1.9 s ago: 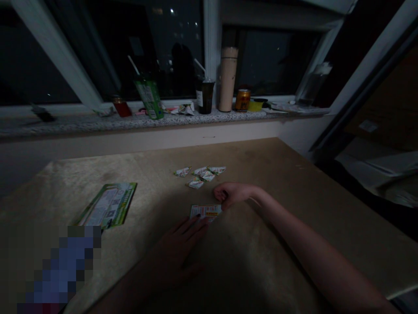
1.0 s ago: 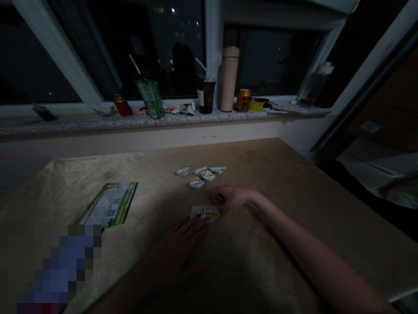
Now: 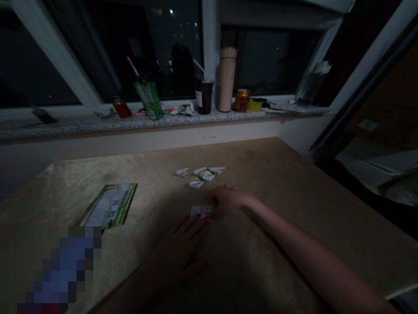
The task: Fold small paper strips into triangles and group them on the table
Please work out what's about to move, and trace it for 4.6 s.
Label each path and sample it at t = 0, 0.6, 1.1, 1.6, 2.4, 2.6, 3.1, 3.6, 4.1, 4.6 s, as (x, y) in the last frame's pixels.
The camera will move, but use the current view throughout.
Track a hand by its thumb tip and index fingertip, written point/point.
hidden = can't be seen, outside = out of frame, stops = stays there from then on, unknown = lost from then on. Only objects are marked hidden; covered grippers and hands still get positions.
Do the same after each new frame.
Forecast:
small printed paper strip: (204, 213) (204, 212) (201, 213) (201, 214) (208, 218) (211, 215) (207, 218) (211, 214) (213, 217) (210, 226)
left hand: (205, 262)/(212, 225) (204, 260)/(212, 226) (204, 255)/(212, 225) (200, 237)/(205, 228) (198, 227)/(203, 219) (195, 222)/(199, 214) (193, 215)/(193, 213) (204, 235)/(211, 219) (211, 250)/(218, 224) (211, 253)/(217, 226)
right hand: (211, 220)/(215, 210) (213, 219)/(214, 209) (219, 223)/(209, 217) (216, 234)/(208, 229) (215, 221)/(211, 223) (216, 214)/(214, 216) (219, 218)/(222, 222) (220, 215)/(225, 221) (225, 218)/(216, 213) (218, 233)/(212, 228)

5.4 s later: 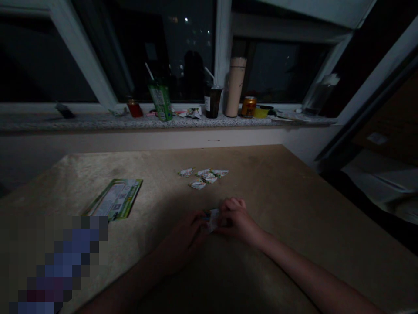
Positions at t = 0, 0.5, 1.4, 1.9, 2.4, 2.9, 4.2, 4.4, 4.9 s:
left hand: (206, 233)/(212, 228) (203, 222)/(202, 223) (213, 245)/(214, 219) (218, 259)/(214, 221) (217, 261)/(213, 221) (220, 264)/(214, 221) (219, 258)/(221, 222) stops
right hand: (213, 232)/(217, 225) (212, 221)/(220, 222) (213, 216)/(215, 216) (214, 216)/(215, 216) (213, 216)/(215, 216) (214, 215)/(218, 217) (221, 218)/(219, 214) stops

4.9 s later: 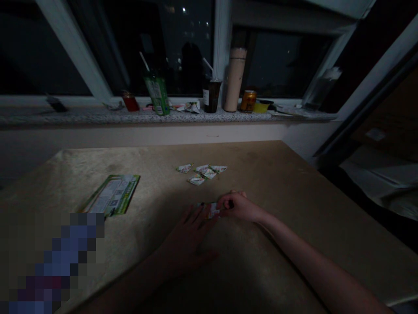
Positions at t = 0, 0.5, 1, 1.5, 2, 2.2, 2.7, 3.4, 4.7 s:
left hand: (216, 255)/(219, 217) (217, 258)/(219, 217) (217, 259)/(219, 218) (205, 249)/(215, 215) (203, 247)/(215, 219) (202, 246)/(212, 218) (199, 248)/(208, 219) (191, 241)/(203, 222) (205, 250)/(215, 221)

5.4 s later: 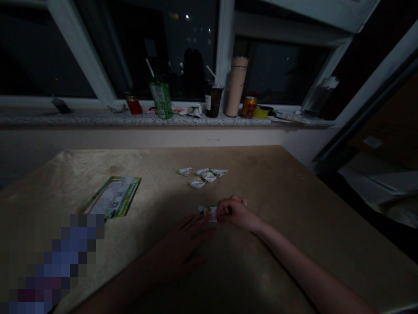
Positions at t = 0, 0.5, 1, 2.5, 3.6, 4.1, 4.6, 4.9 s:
left hand: (204, 258)/(216, 231) (205, 228)/(214, 214) (207, 224)/(213, 215) (189, 220)/(201, 219) (203, 267)/(216, 226) (203, 268)/(215, 226) unknown
right hand: (219, 219)/(218, 217) (217, 218)/(213, 210) (216, 219)/(212, 217) (219, 227)/(206, 219) (217, 218)/(222, 217) (215, 215)/(222, 216) stops

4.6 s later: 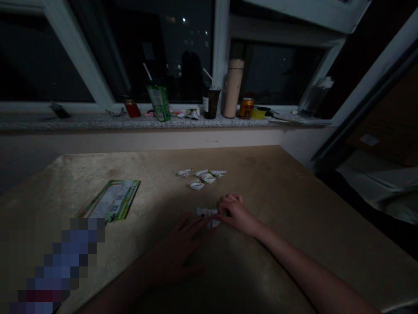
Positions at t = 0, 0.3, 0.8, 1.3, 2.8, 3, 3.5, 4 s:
right hand: (213, 215)/(221, 217) (212, 215)/(222, 216) (213, 213)/(221, 216) (213, 214)/(220, 216) (215, 223)/(223, 214) (216, 223)/(223, 215) (219, 222)/(222, 214) (221, 221)/(223, 213)

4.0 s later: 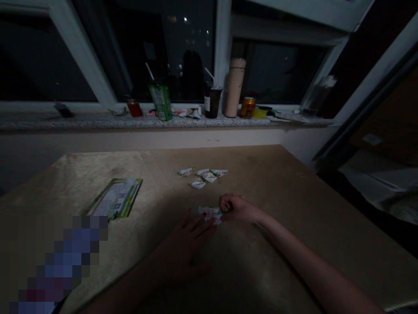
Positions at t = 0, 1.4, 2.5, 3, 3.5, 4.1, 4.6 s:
right hand: (222, 219)/(224, 212) (227, 216)/(228, 211) (230, 216)/(229, 210) (230, 216)/(227, 213) (225, 216)/(222, 214) (221, 222)/(222, 215) (218, 225)/(222, 215)

